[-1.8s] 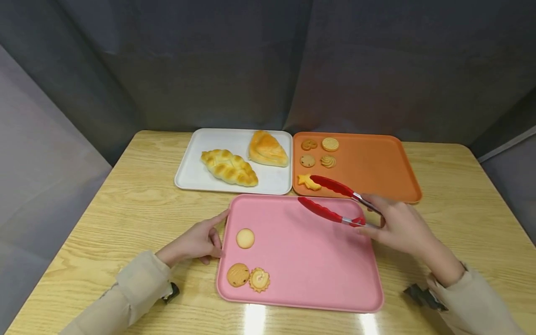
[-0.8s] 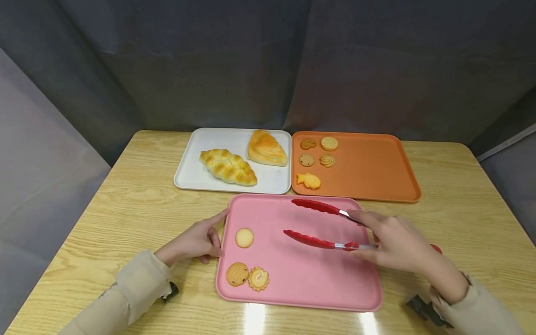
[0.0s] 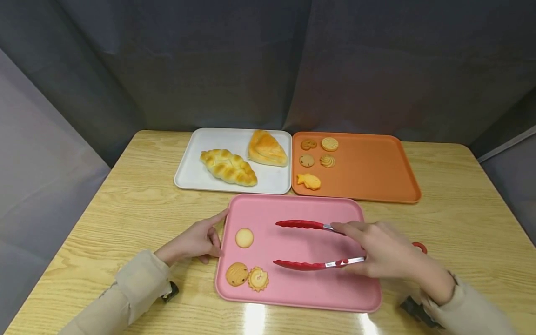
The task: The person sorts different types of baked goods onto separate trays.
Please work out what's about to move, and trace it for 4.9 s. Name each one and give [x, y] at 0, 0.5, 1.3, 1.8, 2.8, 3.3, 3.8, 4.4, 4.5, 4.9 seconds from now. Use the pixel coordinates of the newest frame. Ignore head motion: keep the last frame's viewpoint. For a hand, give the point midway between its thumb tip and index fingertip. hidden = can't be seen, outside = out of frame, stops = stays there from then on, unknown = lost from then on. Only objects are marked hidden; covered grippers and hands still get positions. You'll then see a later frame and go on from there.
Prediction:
red kitchen tongs: [330, 246] [316, 260] [305, 267] [305, 269] [316, 250] [323, 236] [332, 225] [350, 210] [355, 206] [365, 200]
scalloped flower-shaped cookie: [258, 278] [258, 278] [258, 278] [258, 276] [268, 250] [276, 232] [286, 215] [308, 195] [315, 190] [326, 183]
right hand: [340, 246] [326, 257] [316, 265] [315, 268] [325, 250] [332, 239] [343, 229] [361, 216] [367, 213] [375, 207]

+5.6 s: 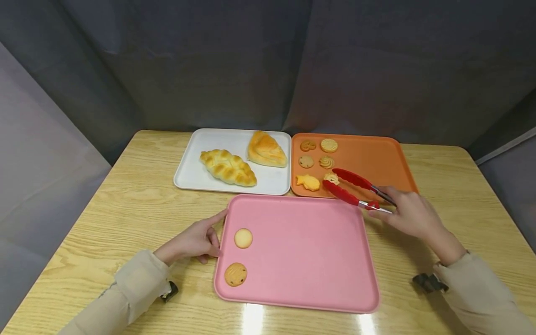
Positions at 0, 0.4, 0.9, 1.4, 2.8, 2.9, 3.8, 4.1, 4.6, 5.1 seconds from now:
red kitchen tongs: [367, 195] [365, 195] [365, 198] [350, 212] [306, 228] [302, 229] [284, 236] [284, 238] [289, 237] [305, 229]
plain pale round cookie: [243, 238] [243, 238] [243, 238] [243, 238] [243, 238] [243, 238] [243, 238] [243, 239] [247, 236] [262, 225]
right hand: [376, 200] [375, 199] [375, 205] [360, 217] [316, 230] [313, 230] [294, 238] [294, 240] [299, 238] [314, 231]

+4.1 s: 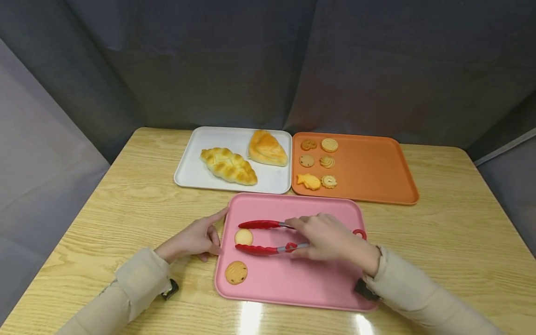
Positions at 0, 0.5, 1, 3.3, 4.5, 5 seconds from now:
red kitchen tongs: [285, 236] [290, 235] [306, 228] [368, 180] [375, 162] [372, 164]
plain pale round cookie: [244, 237] [247, 234] [263, 223] [334, 160] [353, 143] [351, 147]
right hand: [295, 239] [300, 237] [315, 230] [379, 186] [383, 168] [378, 170]

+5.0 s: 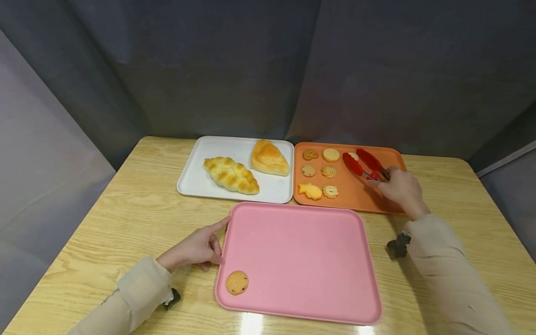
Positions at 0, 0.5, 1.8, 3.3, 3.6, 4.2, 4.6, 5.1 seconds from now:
red kitchen tongs: [374, 173] [377, 174] [366, 200] [335, 236] [325, 244] [304, 261] [293, 271] [284, 275]
right hand: [380, 179] [384, 180] [377, 206] [346, 240] [336, 247] [314, 263] [304, 271] [295, 275]

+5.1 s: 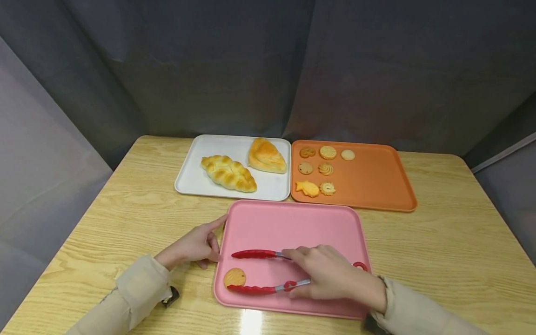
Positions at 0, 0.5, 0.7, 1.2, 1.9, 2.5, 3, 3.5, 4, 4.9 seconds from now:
red kitchen tongs: [281, 272] [280, 274] [279, 277] [280, 279] [285, 268] [298, 251] [311, 234] [328, 218] [347, 208] [374, 190]
round chocolate chip cookie: [234, 279] [234, 279] [234, 279] [234, 283] [239, 271] [252, 246] [269, 224] [289, 201] [311, 187] [343, 170]
right hand: [292, 271] [291, 274] [290, 274] [291, 276] [295, 269] [308, 251] [322, 238] [338, 222] [357, 213] [385, 197]

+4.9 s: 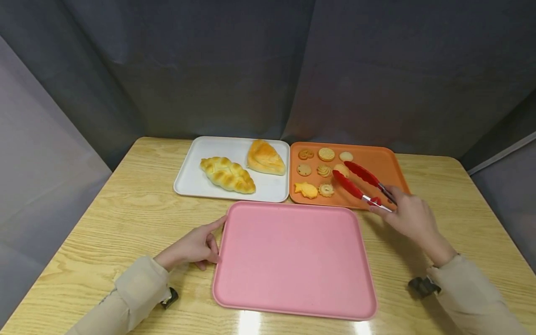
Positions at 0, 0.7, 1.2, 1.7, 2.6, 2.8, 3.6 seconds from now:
red kitchen tongs: [372, 192] [374, 189] [381, 194] [392, 211] [424, 252] [425, 256] hidden
right hand: [382, 198] [383, 194] [390, 199] [403, 219] [435, 260] [436, 265] unknown

